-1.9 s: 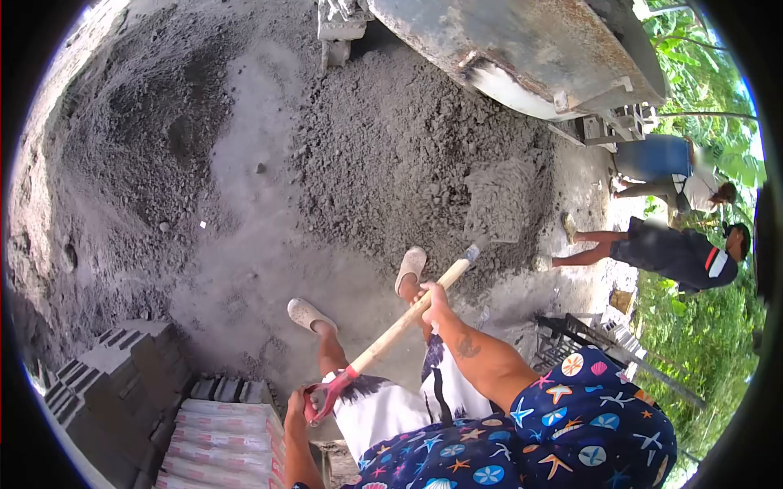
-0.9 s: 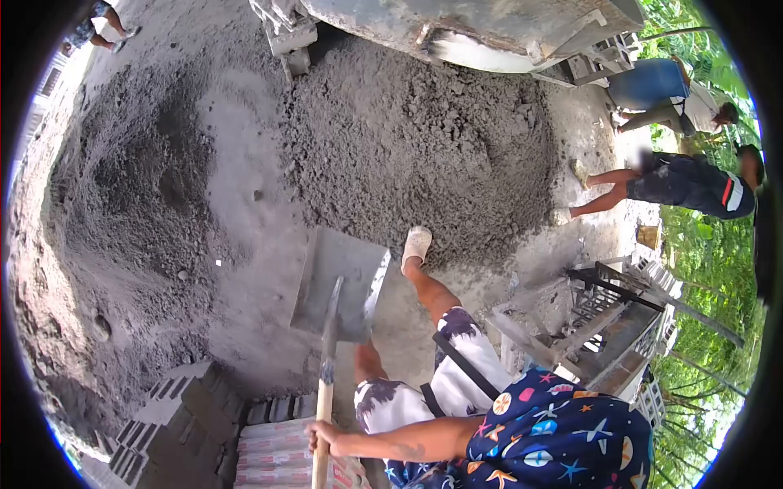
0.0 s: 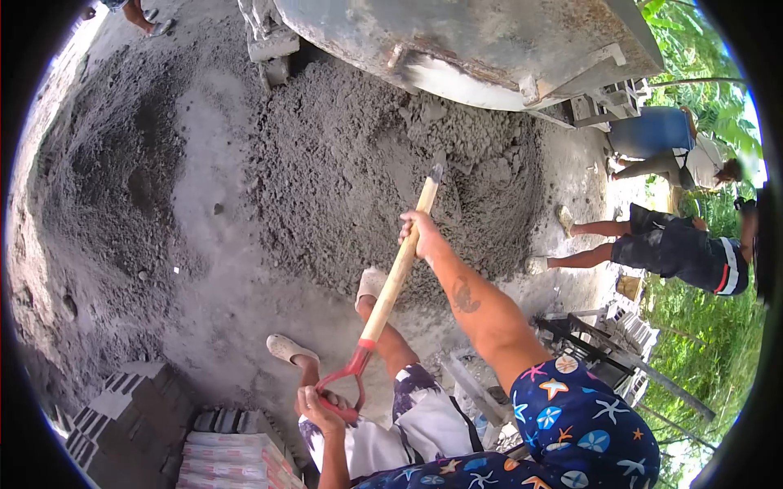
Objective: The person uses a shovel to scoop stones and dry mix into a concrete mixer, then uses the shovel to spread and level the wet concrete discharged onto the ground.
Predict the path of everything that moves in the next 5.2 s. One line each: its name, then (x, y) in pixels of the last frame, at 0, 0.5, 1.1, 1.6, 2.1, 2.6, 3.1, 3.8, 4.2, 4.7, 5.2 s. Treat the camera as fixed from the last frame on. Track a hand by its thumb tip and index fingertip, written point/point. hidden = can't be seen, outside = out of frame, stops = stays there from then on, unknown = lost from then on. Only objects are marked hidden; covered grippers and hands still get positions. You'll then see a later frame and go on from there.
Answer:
shovel with wooden shaft and red handle: (404, 259) (366, 350) (355, 468) (233, 431) (408, 206) (398, 233) (390, 320) (429, 350) (272, 347) (346, 239) (399, 245)
left hand: (307, 388)/(318, 394) (248, 422)/(257, 425) (213, 433)/(227, 445) outside (268, 337)/(293, 352) (262, 375)/(281, 384) (250, 404)/(269, 411) (255, 371)/(268, 387) (155, 450)/(169, 455) (169, 397)/(198, 405) (293, 378)/(311, 385)
right hand: (402, 215)/(410, 220) (370, 318)/(377, 324) (388, 446)/(392, 452) (214, 445)/(220, 451) (407, 166)/(413, 172) (398, 196)/(404, 202) (401, 281)/(406, 286) (473, 311)/(474, 319) (242, 356)/(249, 363) (329, 224)/(334, 229) (395, 206)/(400, 210)

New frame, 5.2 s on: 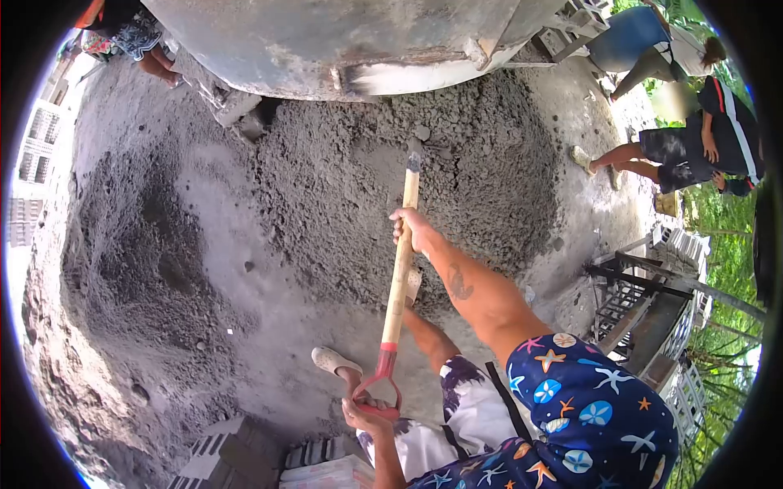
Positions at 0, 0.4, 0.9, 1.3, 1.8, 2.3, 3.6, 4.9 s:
shovel with wooden shaft and red handle: (404, 254) (412, 293) (468, 318) (486, 331) (326, 396) (373, 224) (474, 309) (436, 188)
left hand: (341, 401)/(361, 404) (326, 455)/(343, 458) (332, 412)/(342, 420) (325, 385)/(337, 397) outside (265, 391)/(293, 396) (341, 398)/(352, 405) (367, 347)/(387, 347)
right hand: (391, 217)/(397, 219) (396, 303)/(402, 303) (465, 294)/(470, 297) (491, 313)/(496, 316) (298, 424)/(305, 429) (367, 201)/(371, 204) (493, 268)/(498, 275) (416, 158)/(422, 161)

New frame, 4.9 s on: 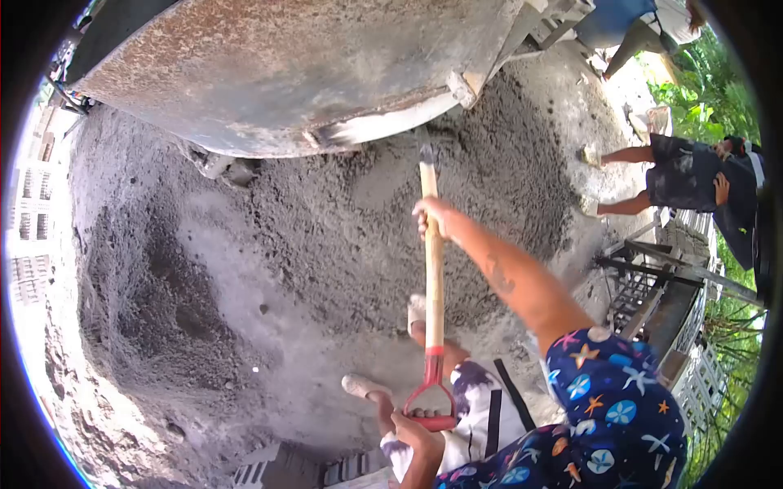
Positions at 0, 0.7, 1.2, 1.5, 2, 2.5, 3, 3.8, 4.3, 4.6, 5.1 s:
shovel with wooden shaft and red handle: (433, 251) (412, 360) (448, 394) (487, 393) (500, 460) (551, 383) (589, 342) (535, 424) (488, 430) (493, 436) (465, 436)
left hand: (385, 410)/(402, 408) (382, 410)/(396, 403) (353, 476)/(365, 474) (358, 459)/(369, 460) outside (483, 475)/(481, 477) (575, 391)/(573, 398) (529, 438)/(520, 445) (457, 480)/(449, 487) outside outside
right hand: (410, 212)/(417, 214) (397, 349)/(402, 350) (439, 391)/(443, 395) (481, 398)/(485, 400) (517, 428)/(516, 431) (548, 361)/(548, 362) (579, 317)/(577, 323) (531, 407)/(525, 410) (485, 397)/(482, 400) (503, 399)/(502, 400) (463, 411)/(480, 407)

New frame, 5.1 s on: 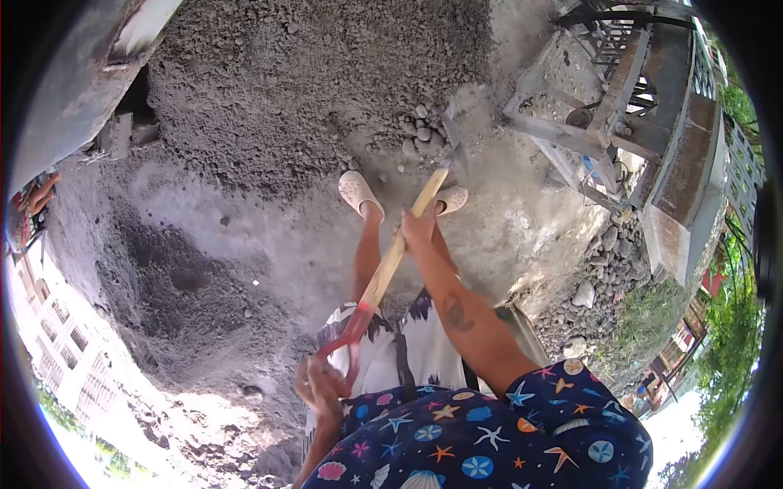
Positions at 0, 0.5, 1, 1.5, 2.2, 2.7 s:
shovel with wooden shaft and red handle: (401, 240) (400, 262) (376, 320) (491, 352) (418, 397) (281, 293)
left hand: (312, 356)/(324, 367) (311, 379)/(322, 392) (329, 446)/(343, 450) (506, 443)/(499, 446) (480, 477)/(485, 455) (394, 439)/(422, 433)
right hand: (405, 209)/(435, 198) (409, 221)/(434, 206) (374, 282)/(390, 266) (475, 300)/(474, 298) (418, 383)/(410, 350) (284, 305)/(267, 289)

